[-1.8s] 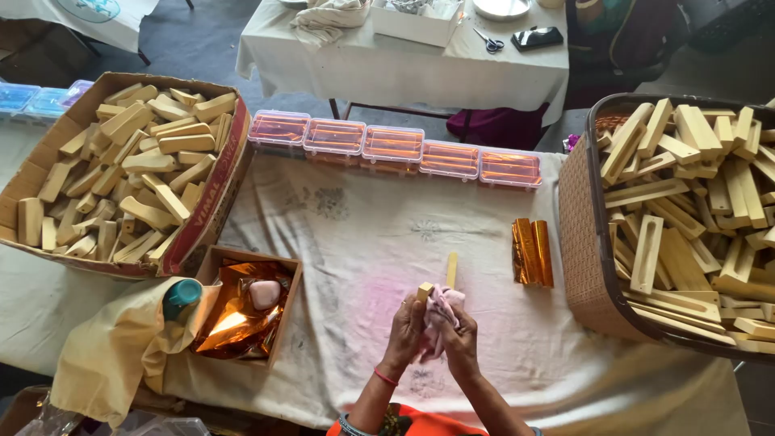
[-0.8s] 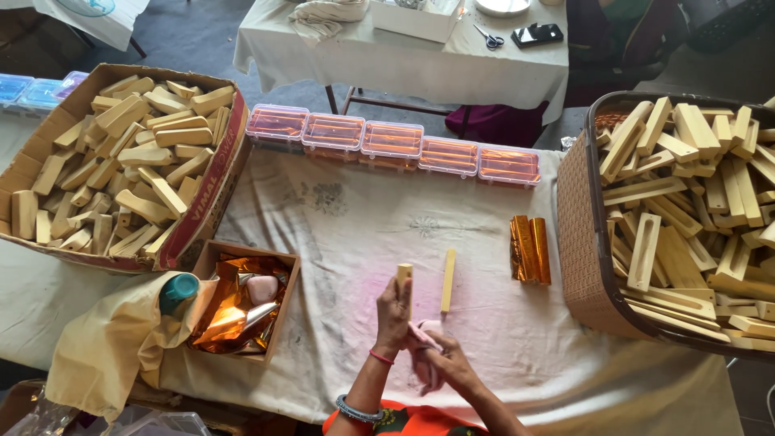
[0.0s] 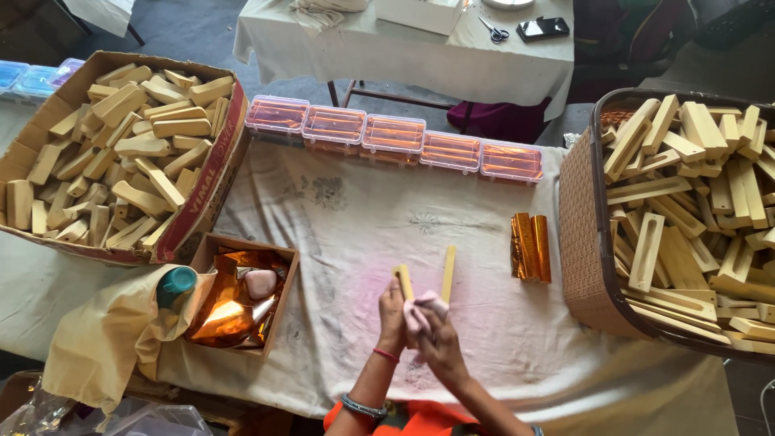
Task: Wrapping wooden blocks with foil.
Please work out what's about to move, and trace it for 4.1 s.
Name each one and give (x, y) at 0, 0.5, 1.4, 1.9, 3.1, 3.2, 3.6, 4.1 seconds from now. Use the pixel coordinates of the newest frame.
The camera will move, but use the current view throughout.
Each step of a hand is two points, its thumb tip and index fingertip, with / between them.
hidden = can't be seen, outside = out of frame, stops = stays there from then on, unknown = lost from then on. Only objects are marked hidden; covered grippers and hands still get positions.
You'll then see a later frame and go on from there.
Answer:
slotted wooden block: (408, 298) (411, 288) (429, 313) (403, 295) (398, 293) (398, 293) (395, 267) (393, 271)
pink cloth: (424, 314) (430, 324) (447, 282) (427, 331) (466, 331) (487, 322) (518, 332) (517, 332)
left hand: (393, 280)/(411, 288) (409, 282)/(418, 281) (428, 297)/(435, 314) (400, 285)/(401, 277) (407, 287)/(403, 288) (405, 287)/(404, 287) (396, 275)/(389, 260) (449, 309)/(436, 295)
right hand: (417, 327)/(415, 308) (420, 342)/(419, 319) (438, 274)/(434, 279) (417, 331)/(419, 324) (458, 333)/(462, 323) (478, 331)/(487, 319) (506, 337)/(517, 324) (506, 336)/(517, 327)

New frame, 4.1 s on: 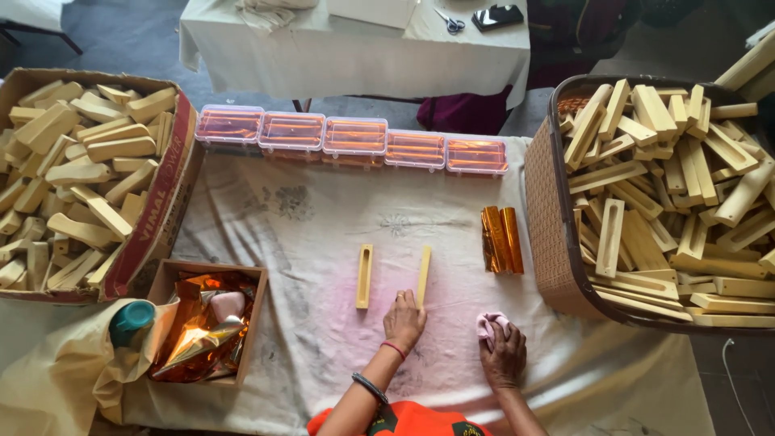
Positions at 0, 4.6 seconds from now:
left hand: (424, 310)/(410, 297) (386, 331)/(391, 338)

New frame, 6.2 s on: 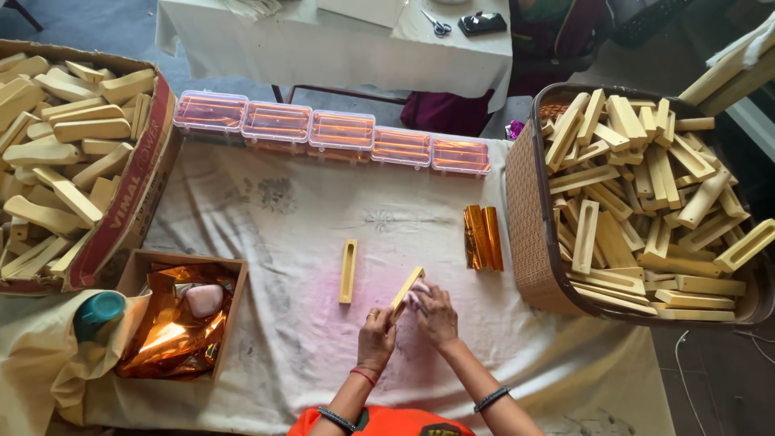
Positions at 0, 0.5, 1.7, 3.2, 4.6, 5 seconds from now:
slotted wooden block: (348, 270) (348, 270) (348, 270) (374, 290) (370, 297) (381, 288)
slotted wooden block: (406, 292) (397, 293) (389, 296) stops
pink cloth: (418, 294) (405, 301) (463, 311) (399, 274) (397, 278) (386, 317)
left hand: (393, 322)/(393, 306) (385, 325)/(381, 314) (383, 308)/(364, 294) (367, 315)/(357, 302) (366, 316)/(356, 308) (357, 311)/(355, 309)
right hand: (413, 303)/(412, 291) (408, 305)/(403, 290) (465, 317)/(460, 305) (402, 283)/(400, 267) (386, 282)/(392, 275) (369, 308)/(371, 305)

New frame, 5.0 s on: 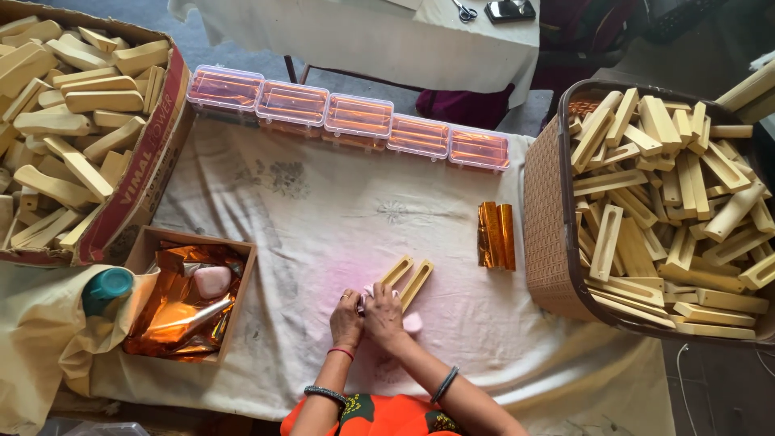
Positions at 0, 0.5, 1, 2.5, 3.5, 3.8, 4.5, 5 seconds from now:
slotted wooden block: (389, 280) (377, 263) (375, 271) (375, 271) (375, 271) (375, 271) (376, 270) (395, 276)
slotted wooden block: (414, 286) (414, 286) (409, 284) (419, 287) (412, 289) (414, 302) (429, 286) (429, 286)
pink cloth: (390, 309) (429, 284) (426, 282) (414, 293) (412, 293) (425, 282) (416, 322) (397, 296)
left hand: (362, 301)/(360, 299) (362, 283)/(366, 283) (406, 316)/(391, 295) (398, 317)/(388, 304) (392, 305)/(399, 307) (402, 314)/(405, 308) (374, 297)/(359, 285) (383, 304)/(395, 300)
right hand: (374, 299)/(376, 296) (433, 276)/(432, 267) (435, 279)/(433, 266) (420, 299)/(418, 287) (409, 292)/(405, 277) (416, 287)/(429, 267) (413, 333)/(418, 305) (388, 303)/(390, 286)

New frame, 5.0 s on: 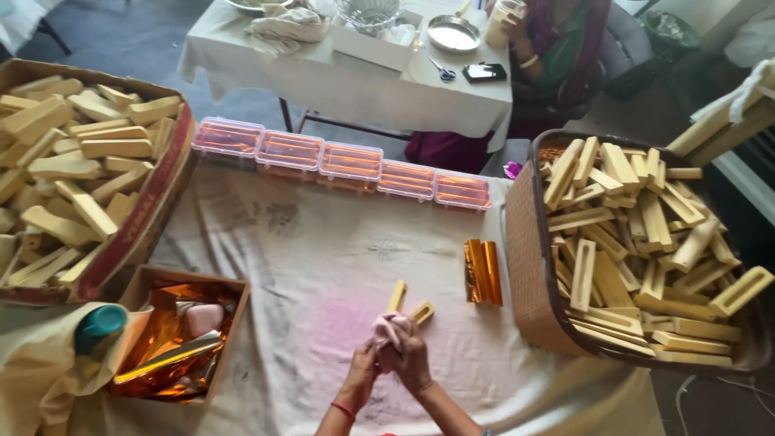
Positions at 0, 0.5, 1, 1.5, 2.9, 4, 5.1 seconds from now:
slotted wooden block: (391, 311) (400, 331) (399, 331) (409, 343) (405, 349) (373, 313) (392, 325)
slotted wooden block: (418, 317) (418, 317) (418, 317) (418, 317) (418, 317) (418, 317) (419, 354)
pink cloth: (392, 331) (401, 346) (411, 340) (434, 334) (426, 334) (515, 376) (515, 356)
left hand: (380, 341)/(391, 336) (386, 338)/(400, 331) (388, 343)/(401, 331) (394, 350)/(408, 350) (394, 350)/(404, 358) (362, 323)/(364, 322) (367, 336)/(365, 311)
right hand: (384, 339)/(386, 321) (397, 340)/(398, 326) (406, 343)/(407, 332) (423, 342)/(424, 325) (419, 343)/(419, 331) (510, 377)/(514, 356) (434, 368)/(431, 352)

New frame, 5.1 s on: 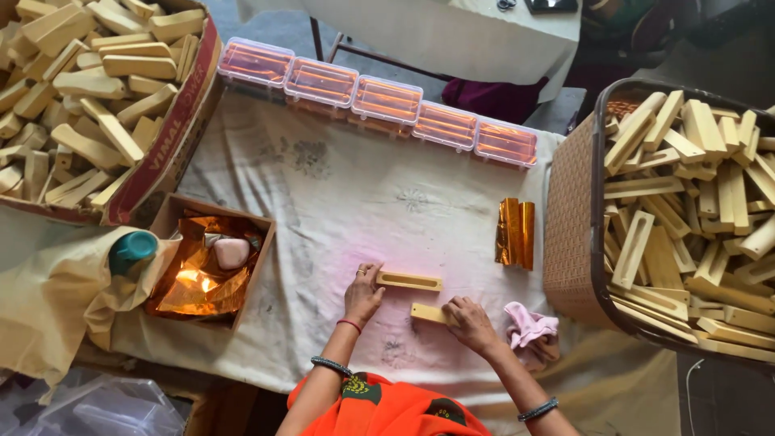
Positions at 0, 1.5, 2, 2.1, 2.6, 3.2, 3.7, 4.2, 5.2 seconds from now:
slotted wooden block: (408, 281) (403, 276) (419, 250) (420, 251) (430, 257) (431, 261) (418, 257) stops
slotted wooden block: (438, 316) (400, 270) (419, 244) (420, 245) (432, 252) (432, 254) (418, 250) stops
left hand: (382, 289)/(382, 264) (367, 285)/(371, 263) (366, 285)/(372, 265) (366, 285)/(371, 265) (368, 290)/(372, 270) (383, 353)/(388, 343) (343, 333)/(347, 322) (237, 311)/(210, 290) (235, 290)/(230, 286)
right hand: (447, 326)/(445, 310) (412, 281)/(412, 265) (427, 259)/(427, 235) (431, 264)/(433, 230) (449, 276)/(457, 245) (447, 268)/(455, 249) (433, 299)/(446, 282) (436, 313)/(447, 298) (256, 283)/(257, 264)

